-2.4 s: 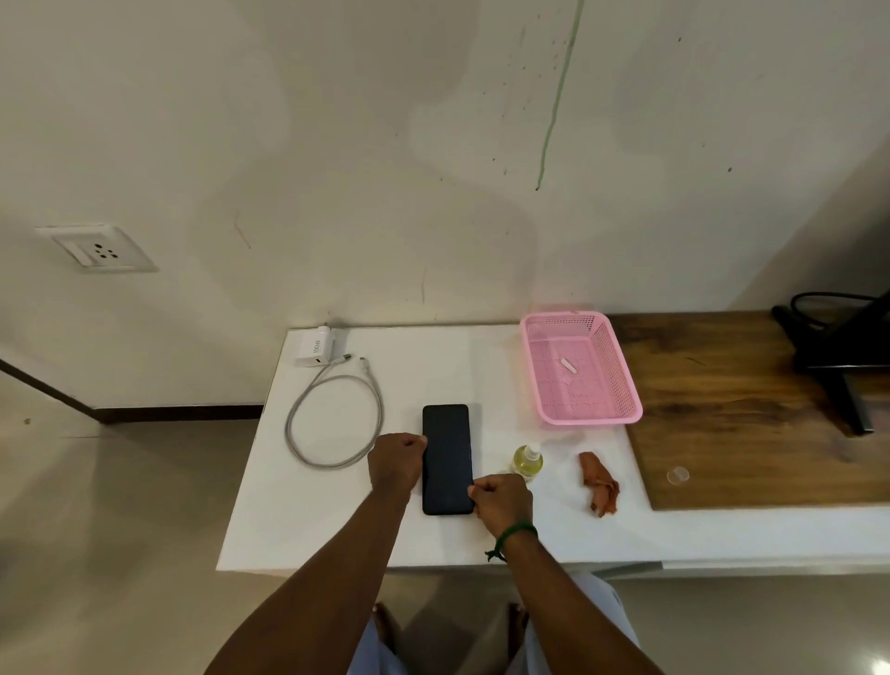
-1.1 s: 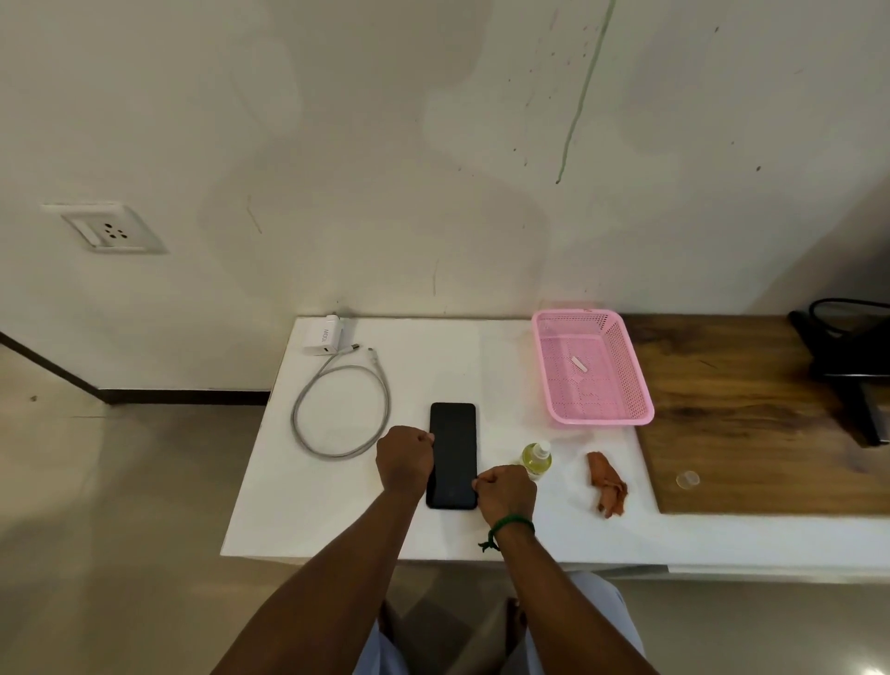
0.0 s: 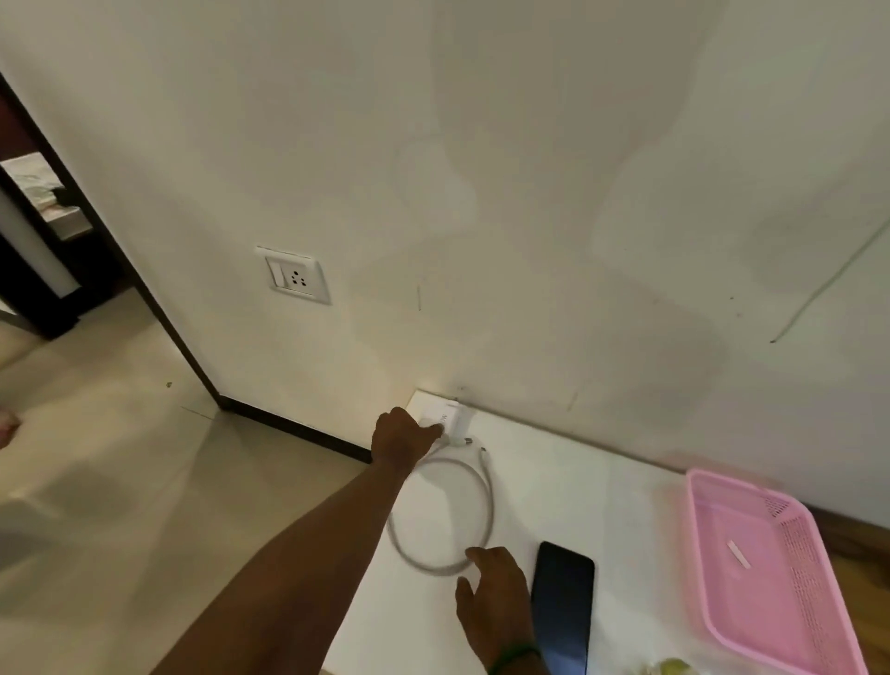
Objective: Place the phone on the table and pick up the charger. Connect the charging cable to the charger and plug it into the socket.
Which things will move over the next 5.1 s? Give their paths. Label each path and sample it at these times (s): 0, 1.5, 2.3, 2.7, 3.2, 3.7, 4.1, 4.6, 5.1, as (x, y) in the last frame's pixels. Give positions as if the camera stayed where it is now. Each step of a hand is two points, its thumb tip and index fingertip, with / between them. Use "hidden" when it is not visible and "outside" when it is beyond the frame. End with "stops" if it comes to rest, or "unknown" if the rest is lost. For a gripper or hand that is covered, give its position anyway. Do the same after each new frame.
white charger adapter: (445, 419) (369, 464) (398, 503) (359, 496) (338, 559) outside outside outside outside
white charging cable: (431, 569) (431, 569) (429, 576) (420, 582) outside hidden hidden hidden hidden
left hand: (443, 424)/(405, 428) (387, 461)/(375, 488) (409, 494)/(395, 529) (367, 482)/(374, 487) (353, 546)/(374, 530) outside/(460, 648) outside/(465, 631) (373, 669)/(445, 595) outside/(458, 629)
right hand: (459, 568)/(465, 535) (478, 492)/(481, 499) (428, 441)/(436, 446) (442, 415)/(442, 434) outside/(540, 657) outside outside outside outside

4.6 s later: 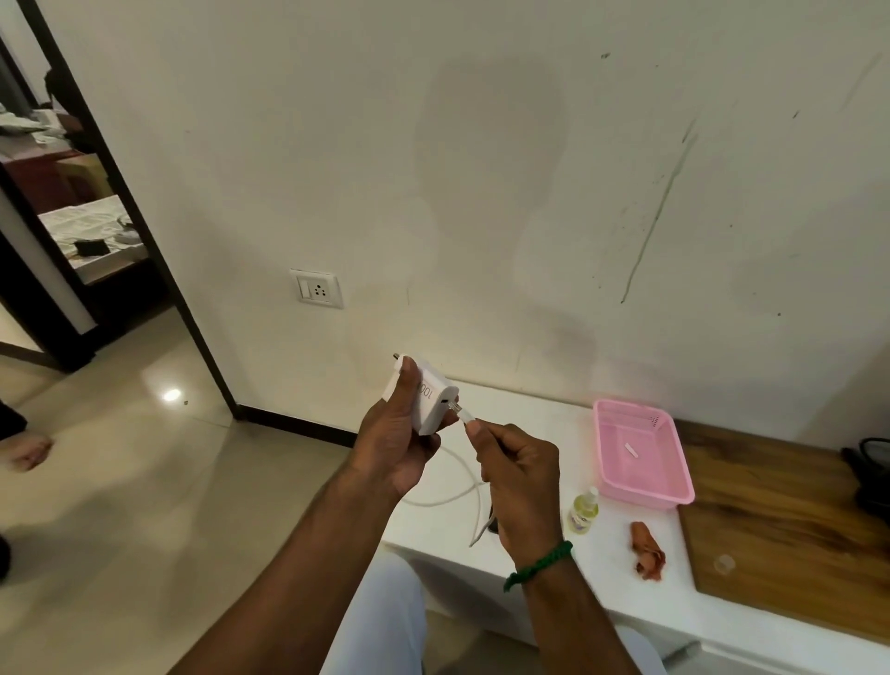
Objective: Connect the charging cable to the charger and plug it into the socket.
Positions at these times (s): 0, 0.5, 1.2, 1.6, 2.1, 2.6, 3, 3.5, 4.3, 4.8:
white charger adapter: (426, 394) (432, 392) (438, 400) (439, 401) (423, 360) (412, 365) (405, 358) (353, 323) hidden hidden
white charging cable: (471, 543) (474, 541) (474, 547) (469, 554) (448, 522) (407, 534) (384, 521) (358, 486) hidden hidden
left hand: (416, 363)/(438, 375) (433, 362)/(443, 376) (448, 377)/(446, 389) (450, 382)/(447, 393) (403, 333)/(445, 348) (389, 340)/(438, 366) (407, 388)/(393, 349) (366, 345)/(351, 324) unknown
right hand: (467, 423)/(462, 419) (474, 420)/(467, 421) (471, 426)/(462, 434) (469, 431)/(461, 437) (460, 374)/(437, 386) (418, 389)/(405, 387) (402, 381)/(397, 378) (361, 340)/(355, 337) unknown

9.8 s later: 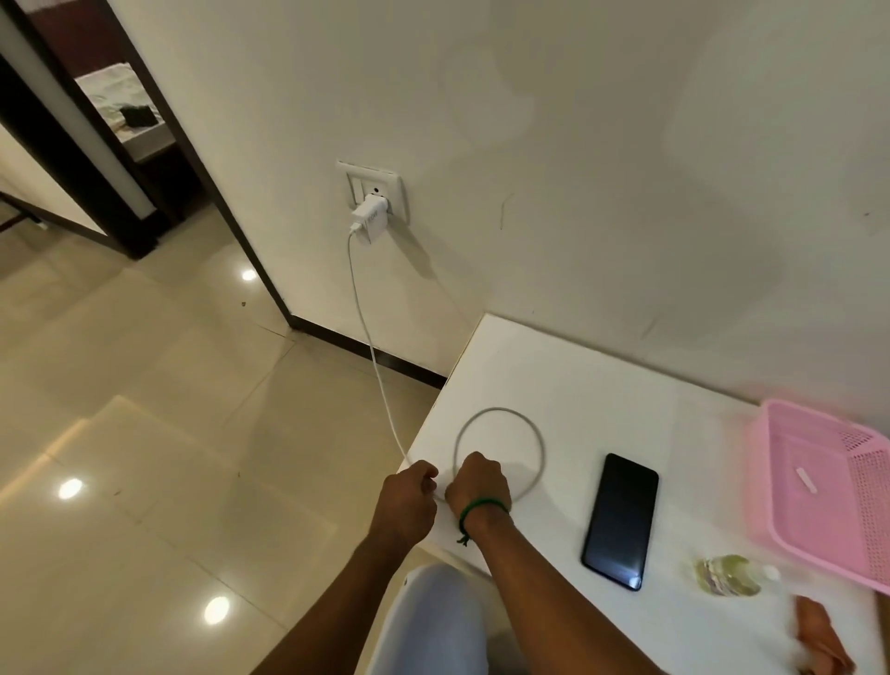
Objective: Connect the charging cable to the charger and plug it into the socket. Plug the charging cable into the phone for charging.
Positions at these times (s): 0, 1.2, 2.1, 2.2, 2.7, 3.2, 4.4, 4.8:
white charging cable: (399, 445) (351, 531) (395, 555) (397, 538) (401, 487) (399, 476) (407, 493) (402, 561)
black smartphone: (620, 520) (620, 520) (620, 520) (620, 520) (620, 520) (622, 519) (646, 493) (699, 528)
left hand: (418, 480)/(432, 470) (569, 510)/(569, 484) (689, 627)/(715, 656) (685, 620)/(702, 635) (606, 510)/(607, 531) (595, 468)/(599, 507) (626, 438)/(678, 474) (667, 463)/(746, 476)
right hand: (460, 483)/(463, 477) (702, 489)/(681, 478) (717, 664)/(704, 671) (684, 654)/(673, 644) (649, 573)/(655, 587) (646, 539)/(650, 560) (683, 512)/(679, 523) (828, 598)/(781, 589)

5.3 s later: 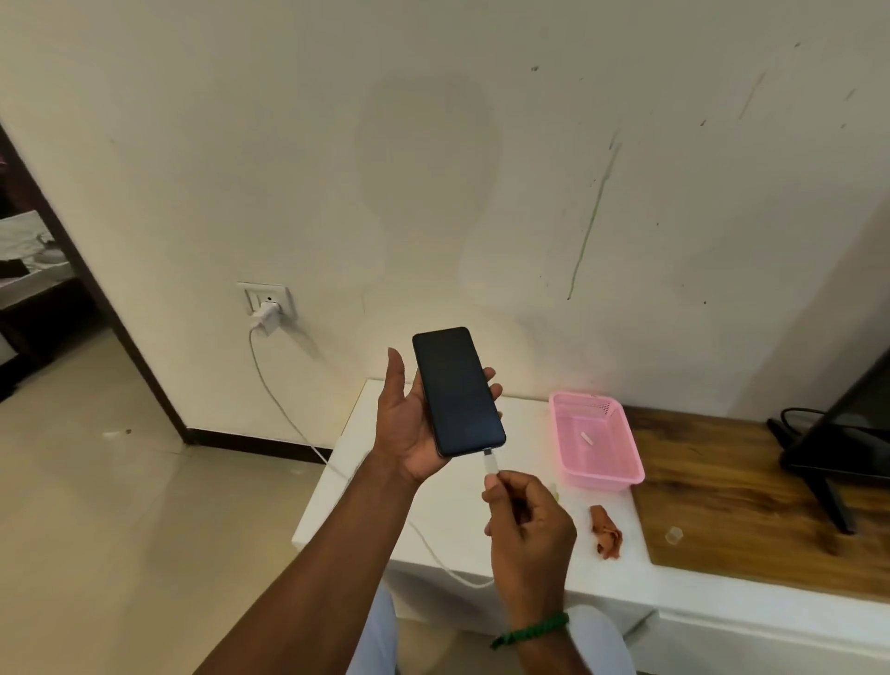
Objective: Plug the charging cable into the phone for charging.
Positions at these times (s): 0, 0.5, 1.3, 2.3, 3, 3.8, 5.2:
black smartphone: (458, 391) (457, 382) (458, 385) (464, 385) (467, 386) (465, 376) (453, 365)
left hand: (403, 349)/(470, 352) (395, 345)/(463, 342) (397, 347)/(465, 345) (425, 361)/(479, 358) (431, 363)/(483, 362) (433, 362)/(496, 359) (422, 354)/(490, 357)
right hand: (489, 477)/(487, 482) (472, 474)/(473, 473) (477, 474)/(479, 471) (477, 467)/(479, 471) (475, 468)/(480, 469) (485, 460)/(477, 469) (478, 463)/(468, 473)

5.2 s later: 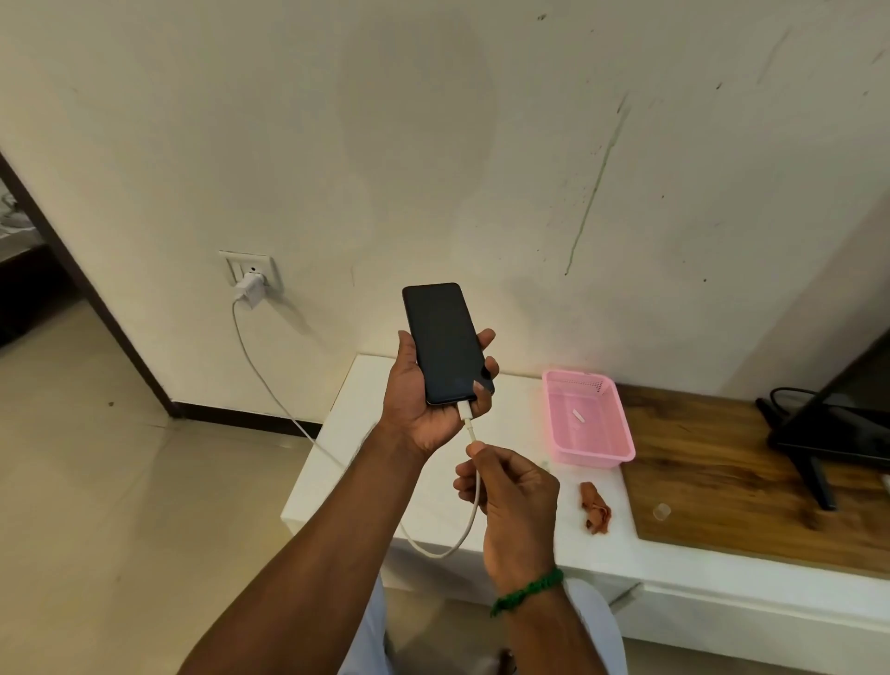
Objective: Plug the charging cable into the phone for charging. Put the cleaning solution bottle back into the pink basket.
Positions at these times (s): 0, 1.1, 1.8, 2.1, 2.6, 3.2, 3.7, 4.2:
black smartphone: (448, 342) (470, 405) (463, 437) (463, 436) (463, 435) (457, 421) (457, 421) hidden
left hand: (415, 330)/(487, 335) (449, 388)/(463, 399) (444, 427)/(445, 430) (445, 424)/(447, 427) (445, 426)/(449, 429) (437, 408)/(432, 419) (217, 306)/(217, 317) (233, 303)/(235, 312)
right hand: (473, 444)/(462, 456) (493, 438)/(490, 437) (477, 460)/(474, 466) (480, 459)/(479, 465) (480, 456)/(482, 465) (473, 453)/(478, 462) (294, 368)/(298, 376) (260, 312)/(249, 285)

